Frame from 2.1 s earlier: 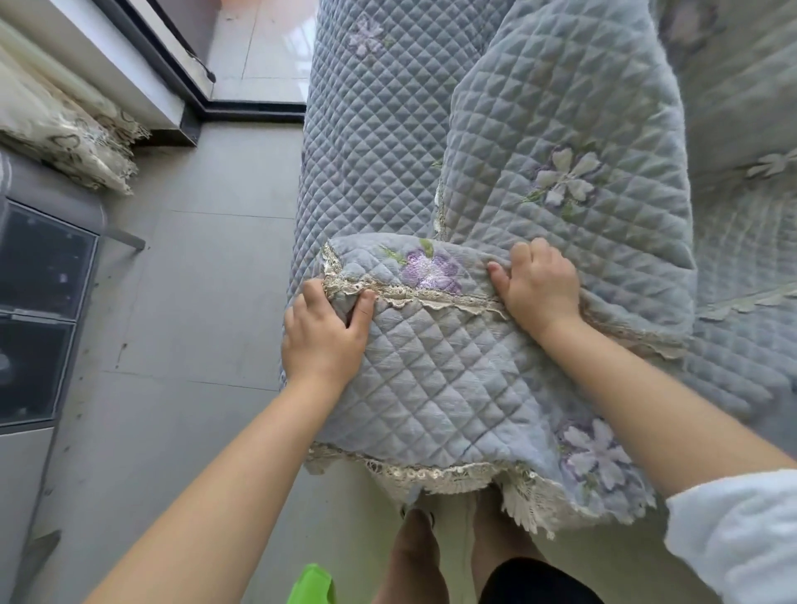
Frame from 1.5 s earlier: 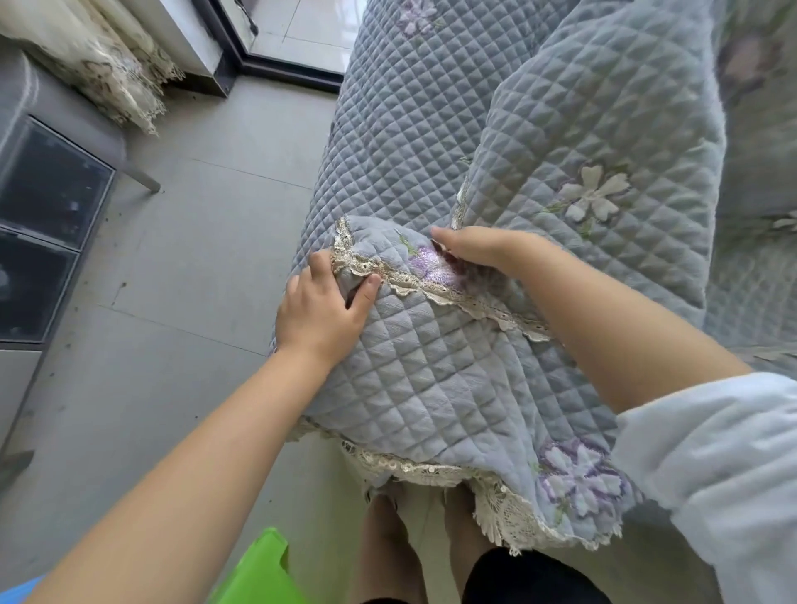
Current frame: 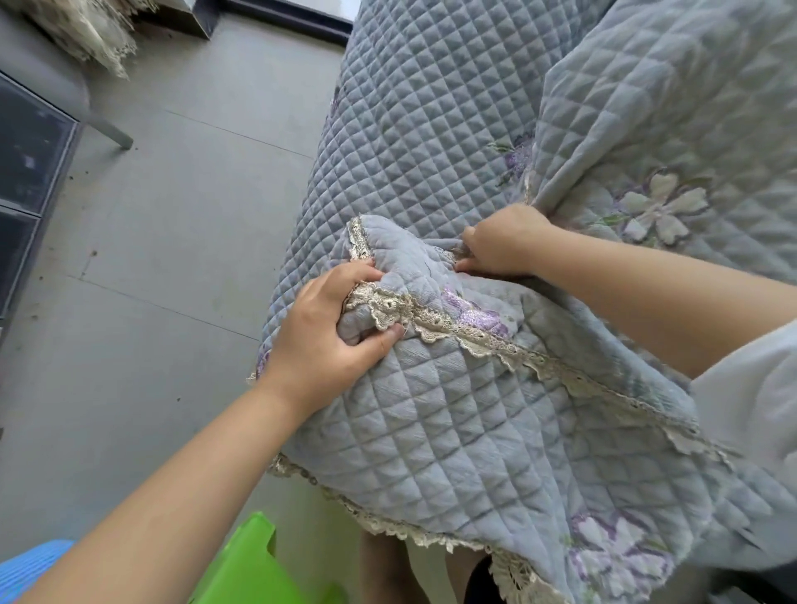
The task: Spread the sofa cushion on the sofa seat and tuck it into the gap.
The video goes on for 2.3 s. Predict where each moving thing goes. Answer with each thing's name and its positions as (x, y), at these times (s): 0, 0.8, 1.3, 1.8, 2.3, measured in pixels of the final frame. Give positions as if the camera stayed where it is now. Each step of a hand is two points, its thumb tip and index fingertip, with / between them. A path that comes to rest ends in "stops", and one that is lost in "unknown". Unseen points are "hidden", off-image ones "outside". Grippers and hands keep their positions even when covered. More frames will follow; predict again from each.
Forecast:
grey quilted sofa cover with lace trim: (585, 324) (584, 288) (573, 342) (594, 382) (595, 365)
left hand: (406, 329)/(393, 271) (393, 352)/(350, 326) (352, 449)/(301, 352) (333, 477)/(293, 447) (351, 467)/(273, 357)
right hand: (447, 260)/(468, 233) (450, 260)/(450, 249) (480, 362)/(486, 317) (486, 384)/(495, 309) (542, 381)/(565, 338)

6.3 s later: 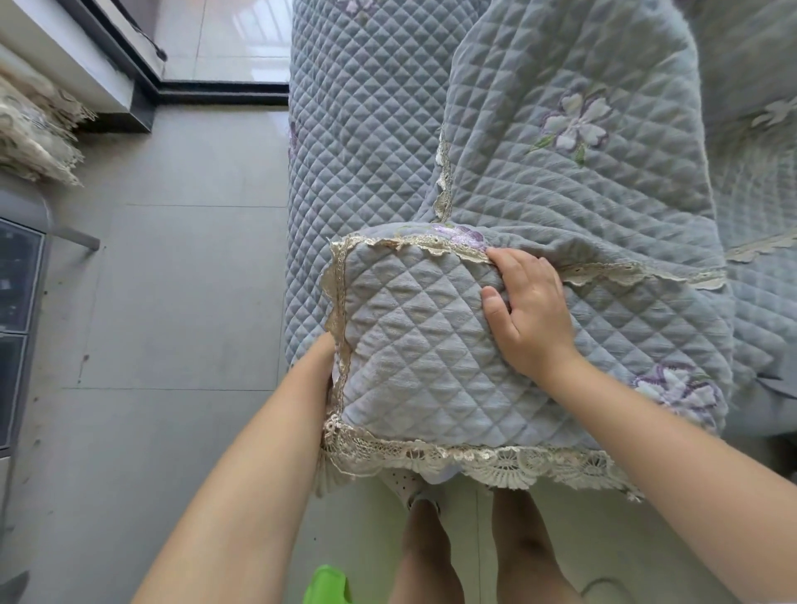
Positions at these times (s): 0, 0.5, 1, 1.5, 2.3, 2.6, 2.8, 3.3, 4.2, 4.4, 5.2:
grey quilted sofa cover with lace trim: (573, 230) (590, 246) (610, 261) (612, 248) (641, 282) (595, 257) (608, 269) (617, 272) (637, 260) (621, 243) (607, 203)
right hand: (484, 285)/(484, 252) (489, 324)/(489, 256) (574, 448)/(565, 416) (579, 482)/(578, 456) outside (498, 487)/(490, 472) (512, 431)/(525, 359) (580, 425)/(590, 442) (492, 258)/(499, 242) (493, 233)/(498, 243) (506, 209)/(524, 215)

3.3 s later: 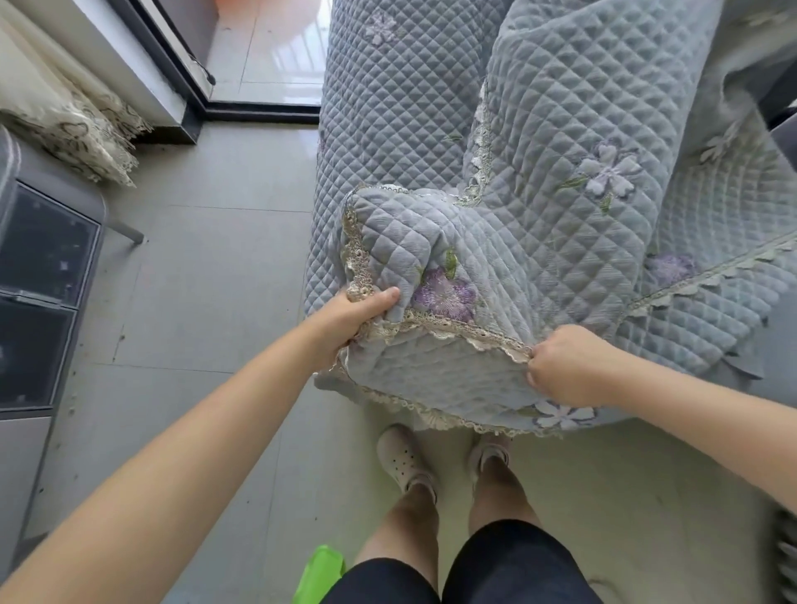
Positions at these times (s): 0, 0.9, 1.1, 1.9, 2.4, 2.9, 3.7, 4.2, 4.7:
grey quilted sofa cover with lace trim: (567, 230) (588, 227) (582, 219) (573, 190) (568, 174) (570, 182) (574, 174) (558, 236) (577, 165)
left hand: (402, 295)/(397, 286) (357, 231)/(356, 251) (359, 259)/(358, 268) (367, 223)/(371, 241) (387, 177)/(394, 202) (381, 222)/(372, 192) (391, 199)/(377, 180) (376, 177)/(360, 144) (431, 169)/(434, 152)
right hand: (543, 361)/(552, 378) (473, 221)/(482, 215) (475, 206)/(484, 220) (491, 194)/(507, 201) (485, 194)/(502, 204) (479, 195)/(495, 207) (483, 196)/(486, 205) (469, 203)/(473, 215) (506, 160)/(526, 157)

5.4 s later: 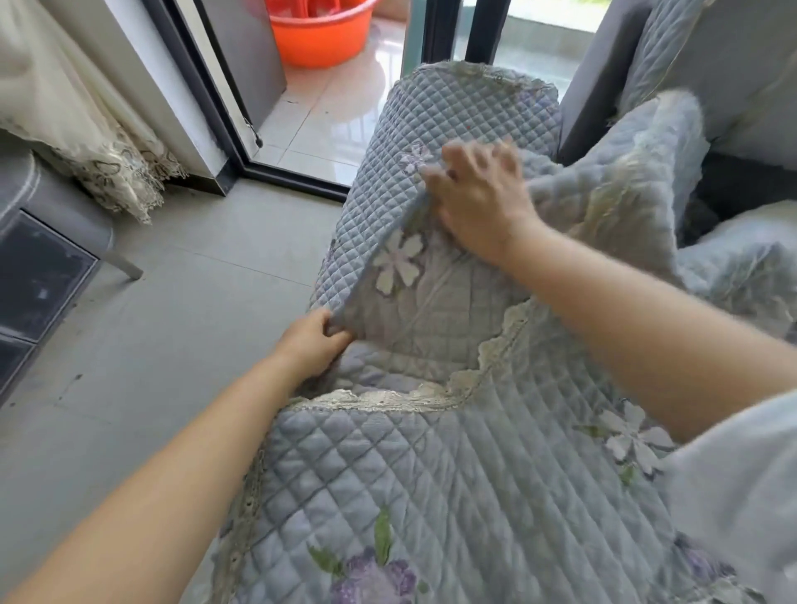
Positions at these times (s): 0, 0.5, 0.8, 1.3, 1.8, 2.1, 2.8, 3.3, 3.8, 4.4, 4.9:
grey quilted sofa cover with lace trim: (573, 399) (560, 432) (562, 409) (542, 464) (601, 461) (600, 482) (665, 541) (724, 521) (704, 449) (650, 347) (673, 301)
right hand: (446, 210)/(429, 179) (487, 351)/(490, 327) (494, 316)/(497, 302) (539, 443)/(516, 422) (579, 439)/(579, 450) (537, 541)/(571, 532) outside outside (660, 360)/(656, 364) (658, 279)/(668, 265) (639, 164)/(668, 134)

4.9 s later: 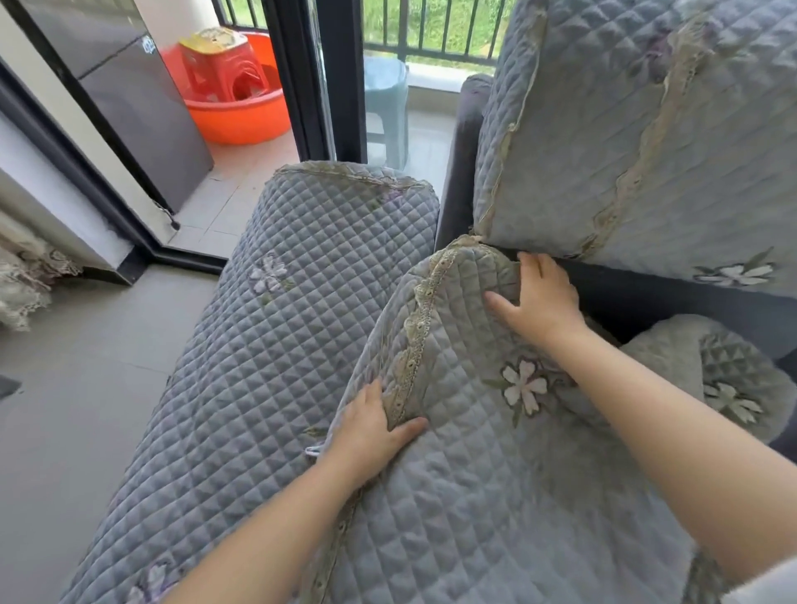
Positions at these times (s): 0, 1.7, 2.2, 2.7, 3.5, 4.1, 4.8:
grey quilted sofa cover with lace trim: (536, 479) (537, 493) (498, 472) (511, 505) outside hidden outside
left hand: (429, 415)/(383, 368) (429, 433)/(378, 396) (460, 402)/(396, 364) (467, 416)/(393, 381) outside unknown
right hand: (484, 293)/(519, 253) (514, 345)/(524, 337) unknown

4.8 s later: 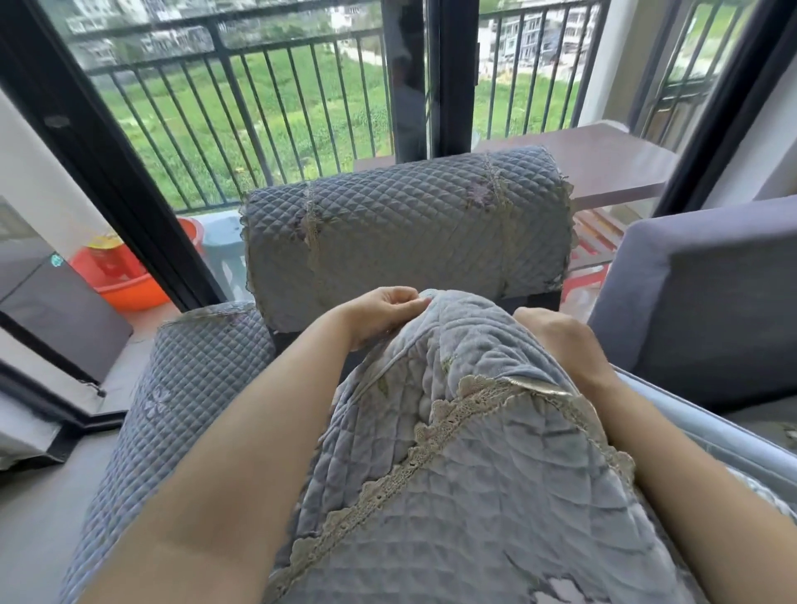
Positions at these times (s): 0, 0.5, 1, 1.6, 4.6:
grey quilted sofa cover with lace trim: (473, 473) (480, 457) (450, 510) (478, 500) (269, 508)
blue-grey sofa seat cushion: (697, 423) (696, 409) (688, 446) (638, 404) (411, 264)
left hand: (429, 300)/(413, 317) (427, 301)/(413, 315) (419, 316)/(399, 326) (430, 314)/(419, 321) (52, 316)/(116, 340)
right hand: (486, 326)/(529, 345) (501, 324)/(477, 343) (467, 369)/(502, 363) (588, 369)/(576, 381) (354, 223)/(359, 229)

